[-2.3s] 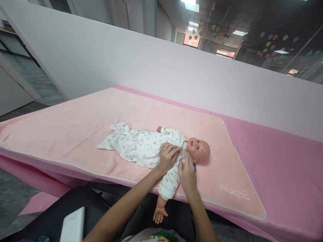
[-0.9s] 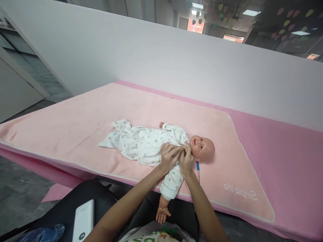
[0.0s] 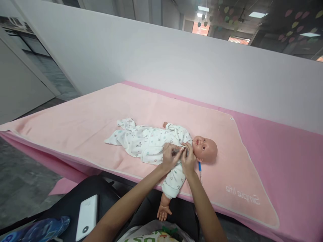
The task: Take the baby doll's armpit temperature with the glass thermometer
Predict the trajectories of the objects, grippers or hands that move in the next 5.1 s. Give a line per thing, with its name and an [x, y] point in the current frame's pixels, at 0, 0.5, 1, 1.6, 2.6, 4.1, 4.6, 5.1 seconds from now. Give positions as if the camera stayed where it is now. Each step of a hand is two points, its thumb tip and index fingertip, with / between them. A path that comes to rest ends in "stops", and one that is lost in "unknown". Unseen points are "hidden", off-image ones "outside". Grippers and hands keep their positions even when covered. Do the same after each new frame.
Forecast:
left hand: [182, 149]/[178, 150] [181, 149]/[178, 152] [179, 150]/[179, 150] [171, 149]/[174, 147] [173, 151]/[174, 148] [157, 148]/[158, 148] [156, 148]/[158, 145] [155, 148]/[157, 149]
right hand: [186, 149]/[185, 143] [183, 150]/[184, 143] [187, 150]/[183, 144] [187, 151]/[183, 148] [177, 152]/[175, 152] [183, 151]/[178, 148] stops

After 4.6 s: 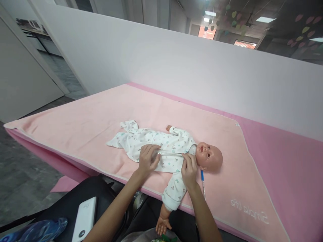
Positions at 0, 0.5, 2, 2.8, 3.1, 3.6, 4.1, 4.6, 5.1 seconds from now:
glass thermometer with blue end: [203, 184] [203, 184] [203, 184] [204, 187] [205, 172] [189, 138] hidden hidden hidden
left hand: [158, 154]/[161, 150] [157, 153]/[159, 154] [157, 145]/[162, 145] [186, 132]/[182, 135] [190, 127]/[185, 127] [193, 131]/[187, 133] [191, 132]/[188, 134] [170, 137]/[179, 136] [148, 150]/[157, 149]
right hand: [186, 159]/[181, 155] [186, 159]/[180, 156] [208, 207]/[207, 202] [213, 204]/[212, 201] [217, 189]/[217, 187] [195, 142]/[191, 143] [189, 137]/[189, 139] [194, 147]/[190, 146] [195, 156]/[190, 152]

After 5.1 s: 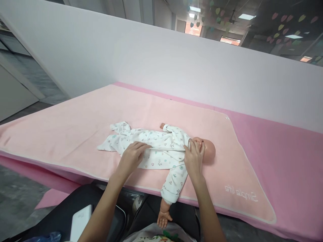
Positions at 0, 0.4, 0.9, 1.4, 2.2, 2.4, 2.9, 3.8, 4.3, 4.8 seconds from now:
left hand: [142, 150]/[151, 148] [160, 163]/[166, 160] [158, 160]/[160, 160] [151, 142]/[152, 142] [177, 129]/[172, 131] stops
right hand: [190, 151]/[184, 147] [182, 161]/[176, 156] [188, 168]/[183, 167] [190, 144]/[188, 142] [209, 137]/[200, 140] [211, 137]/[200, 139] [210, 138]/[202, 139] [209, 138]/[202, 139] [210, 139]/[202, 140] [210, 139]/[205, 139]

